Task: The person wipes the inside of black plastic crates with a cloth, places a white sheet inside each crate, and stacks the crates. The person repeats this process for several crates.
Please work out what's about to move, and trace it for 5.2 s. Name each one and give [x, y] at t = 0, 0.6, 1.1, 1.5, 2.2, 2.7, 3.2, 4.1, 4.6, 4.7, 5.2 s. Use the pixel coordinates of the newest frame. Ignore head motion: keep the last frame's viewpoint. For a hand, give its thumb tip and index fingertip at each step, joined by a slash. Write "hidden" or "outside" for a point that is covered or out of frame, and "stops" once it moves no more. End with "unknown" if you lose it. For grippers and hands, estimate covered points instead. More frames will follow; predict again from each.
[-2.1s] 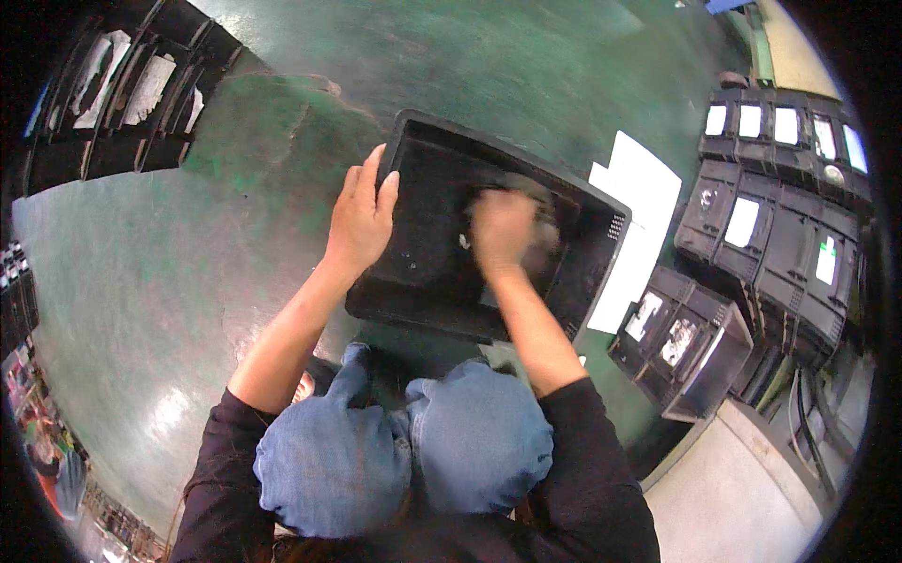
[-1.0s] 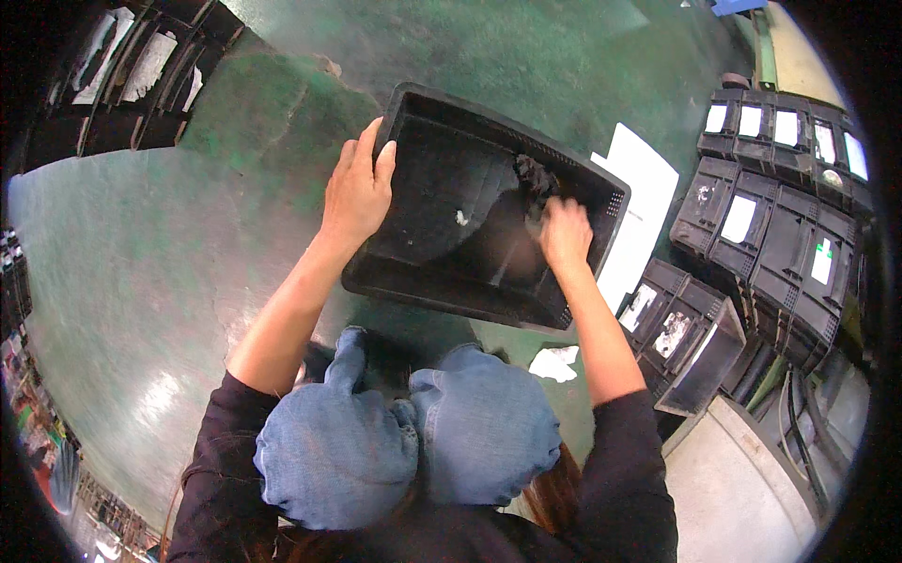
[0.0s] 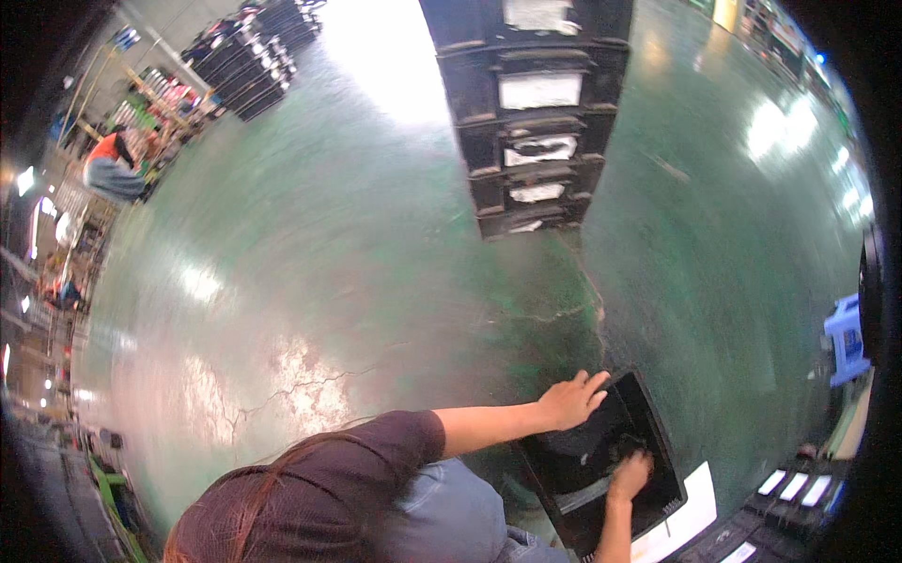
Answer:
black plastic crate: [599, 457] [602, 464] [605, 464] [606, 468] [606, 471] [606, 455] [598, 459] [612, 452] stops
gray wiping cloth: [623, 453] [618, 501] [622, 480] [625, 462] [564, 436] [590, 378] [669, 477] [685, 488] [546, 429] [559, 446] [577, 448]
left hand: [602, 397]/[605, 372] [608, 399]/[610, 376] [607, 400]/[608, 377] [607, 399]/[608, 377] [579, 391]/[585, 390] [572, 370]/[578, 385] [589, 401]/[586, 370] [586, 395]/[579, 365] [591, 400]/[588, 368] stops
right hand: [625, 456]/[636, 449] [608, 514]/[617, 502] [534, 437]/[538, 430] [626, 466]/[642, 463] [561, 462]/[574, 442] [597, 385]/[604, 376] [674, 487]/[688, 476] [672, 492]/[678, 494] [539, 446]/[549, 445] [570, 466]/[586, 462] [577, 459]/[585, 447]

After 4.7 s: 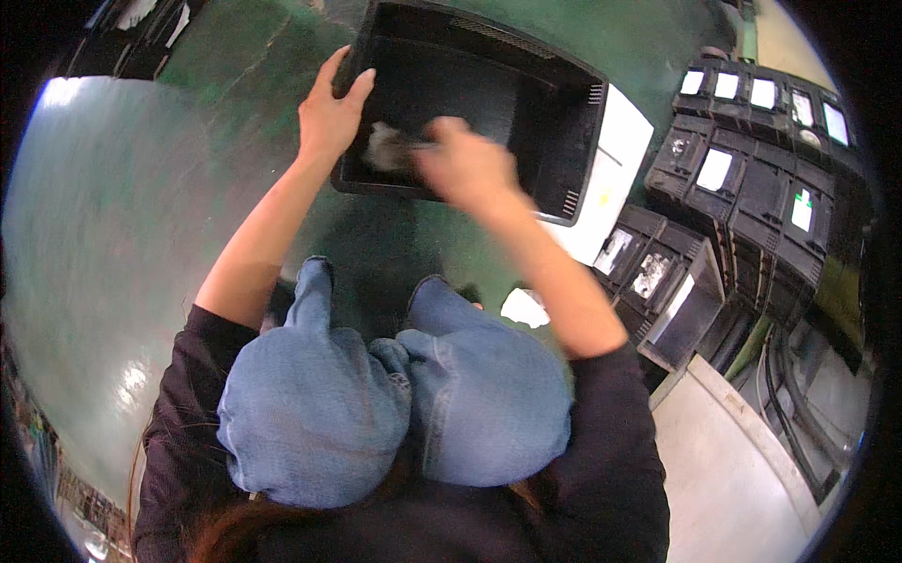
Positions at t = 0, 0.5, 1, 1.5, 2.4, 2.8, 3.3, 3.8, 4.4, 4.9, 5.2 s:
black plastic crate: [472, 113] [472, 108] [481, 117] [478, 119] [484, 132] [430, 91] [409, 97] stops
gray wiping cloth: [392, 148] [422, 136] [544, 149] [444, 64] [402, 122] [400, 136] [374, 213] [335, 249] [301, 286] [303, 289] [294, 291]
white liner sheet: [610, 172] [610, 172] [610, 172] [610, 172] [610, 172] [610, 172] [579, 172] [627, 184] [469, 112] [396, 93] [400, 97]
left hand: [374, 73]/[345, 49] [371, 79]/[349, 47] [382, 84]/[368, 37] [379, 68]/[363, 45] [385, 70]/[373, 45] [386, 67]/[426, 68] [381, 137]/[395, 166] [345, 181]/[358, 207] [317, 233]/[333, 253] [316, 241]/[331, 257] [300, 244]/[318, 258]
right hand: [424, 157]/[441, 140] [432, 145]/[432, 128] [562, 144]/[568, 140] [482, 85]/[485, 78] [385, 172]/[382, 158] [441, 168]/[422, 127] [521, 209]/[540, 193] [664, 252]/[660, 243] [583, 86]/[577, 73] [397, 160]/[399, 98] [419, 167]/[400, 115]

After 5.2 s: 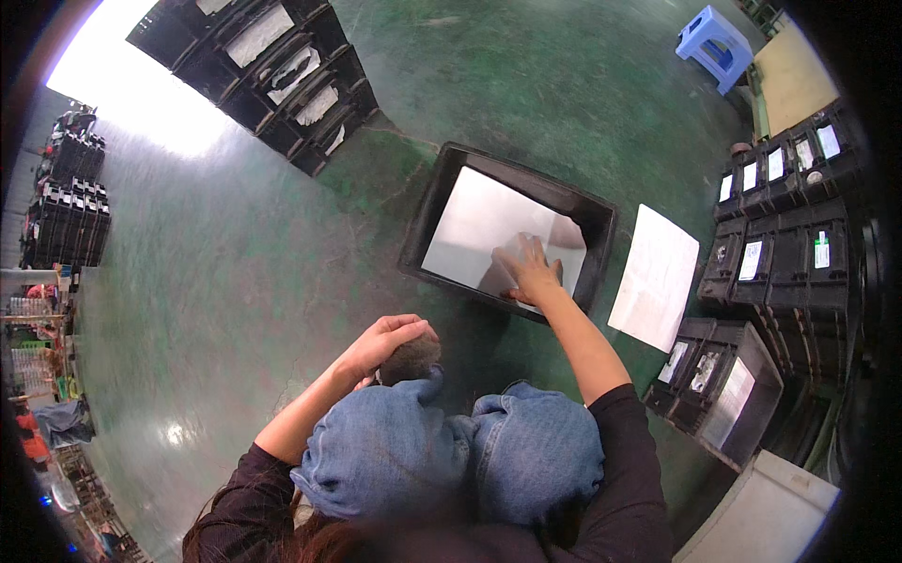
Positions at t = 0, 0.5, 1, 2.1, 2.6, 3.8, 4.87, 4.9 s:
black plastic crate: [507, 236] [507, 236] [501, 243] outside outside outside hidden hidden
gray wiping cloth: [410, 359] [401, 348] [372, 333] [178, 126] [182, 128] [189, 144] [627, 400] [624, 400]
dusty black plastic crate: [729, 391] [729, 391] [729, 391] [729, 391] [729, 391] [729, 391] [723, 420] [723, 419]
left hand: [424, 323]/[433, 340] [406, 306]/[417, 335] [377, 287]/[388, 304] [210, 47]/[182, 62] [210, 53]/[186, 61] [203, 90]/[184, 96] [659, 352]/[638, 369] [657, 352]/[635, 368]
right hand: [513, 295]/[500, 251] [556, 249]/[551, 229] [577, 314]/[567, 307] unknown

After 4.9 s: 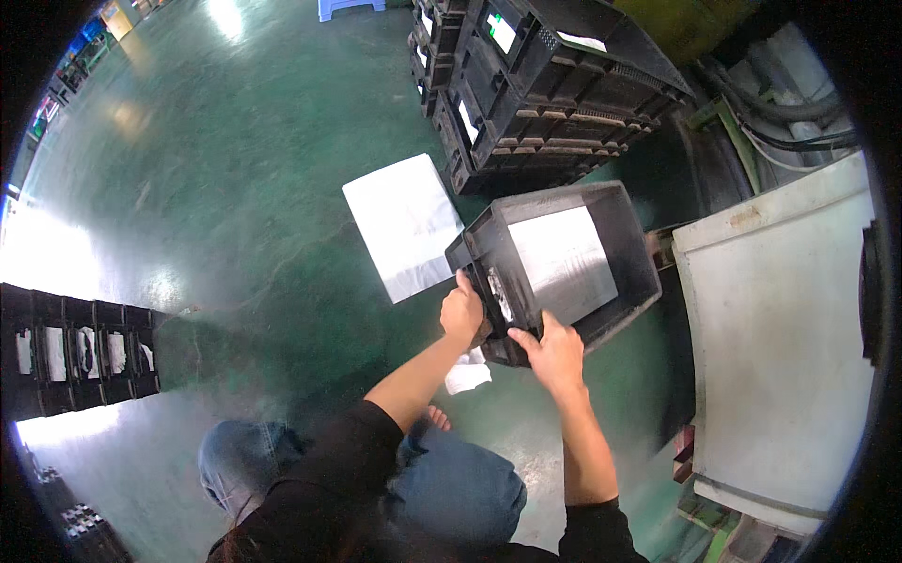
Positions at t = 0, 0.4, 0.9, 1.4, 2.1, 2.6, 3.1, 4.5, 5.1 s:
gray wiping cloth: [478, 331] [434, 322] [228, 454] [256, 475] [274, 457] [282, 464] [277, 462] [277, 457] [254, 313]
dusty black plastic crate: [564, 270] [523, 299] [250, 310] [258, 321] [258, 321] [258, 321] [258, 321] [286, 322] [256, 185]
white printed liner sheets: [561, 263] [425, 285] [261, 313] [295, 309] [268, 339] [275, 292] [321, 170] [405, 209] [405, 209]
left hand: [460, 272]/[466, 297] [444, 282]/[432, 294] [237, 421]/[242, 432] [243, 447]/[253, 453] [264, 430]/[273, 435] [273, 439]/[282, 443] [268, 436]/[276, 441] [258, 414]/[287, 430] [229, 260]/[260, 283]
right hand: [512, 329]/[539, 329] [568, 435]/[586, 381] [293, 393]/[299, 371] [305, 264]/[315, 241] [292, 337]/[287, 334] [287, 247]/[291, 236] [358, 127]/[369, 116] [340, 347]/[324, 340] [502, 308]/[526, 269]

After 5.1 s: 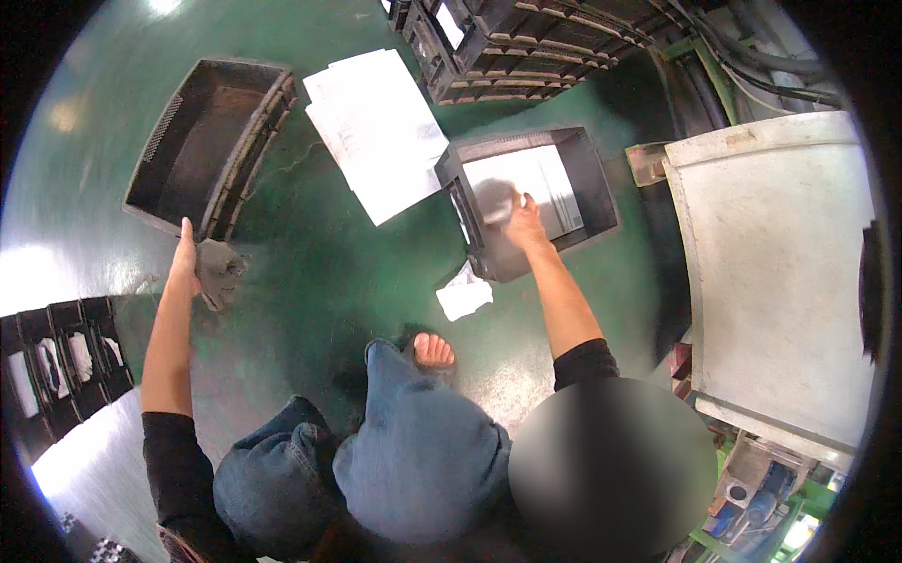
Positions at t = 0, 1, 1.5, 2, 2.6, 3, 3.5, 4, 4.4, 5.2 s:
gray wiping cloth: [218, 272] [203, 343] [220, 379] [216, 389] [221, 407] [224, 400] [256, 377] [253, 476] [194, 434] [117, 381]
black plastic crate with yellow label: [528, 200] [528, 200] [528, 200] [528, 200] [537, 206] [573, 192] [332, 235] [257, 258] [256, 262] [254, 268]
white liner sheets: [524, 194] [524, 196] [523, 195] [405, 75] [358, 103] stops
left hand: [184, 217]/[221, 237] [183, 291]/[198, 295] [187, 333]/[204, 332] [179, 349]/[198, 352] [178, 368]/[197, 366] [186, 353]/[207, 345] [206, 339]/[221, 327] [269, 468]/[220, 360] [168, 398]/[165, 371] [84, 370]/[91, 361]
right hand: [492, 228]/[513, 186] [491, 213]/[497, 195] [487, 217]/[493, 194] [438, 120]/[425, 106] [476, 217]/[500, 202] [723, 215]/[689, 190] [441, 197]/[409, 203] unknown

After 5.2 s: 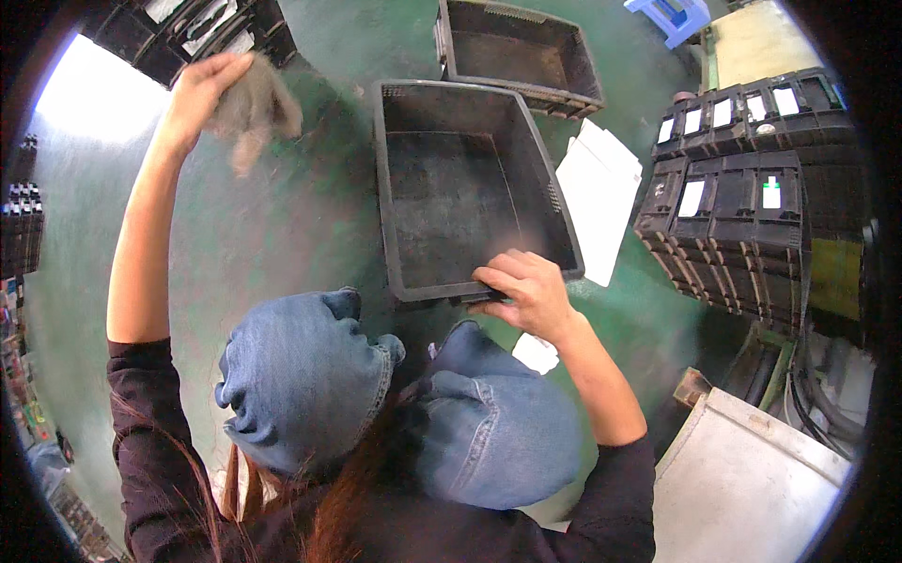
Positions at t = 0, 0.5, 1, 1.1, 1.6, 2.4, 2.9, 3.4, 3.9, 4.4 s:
gray wiping cloth: [254, 108] [438, 128] [423, 162] [416, 164] [444, 148] [435, 186] [493, 229] [431, 156] [465, 158] [457, 149]
black plastic crate with yellow label: [472, 193] [457, 208] [469, 179] [469, 182] stops
left hand: [247, 59]/[254, 64] [405, 51]/[404, 49] [384, 150]/[366, 133] [393, 124]/[380, 108] [398, 123]/[387, 108] [405, 121]/[396, 98] [408, 122]/[397, 103] stops
right hand: [483, 306]/[481, 277] [484, 306]/[482, 273] [435, 182]/[435, 152] [426, 179]/[427, 154] [407, 151]/[408, 141] [400, 202]/[392, 190] [501, 263]/[497, 254] [438, 158]/[434, 151] [418, 141]/[416, 123] [418, 152]/[411, 134]

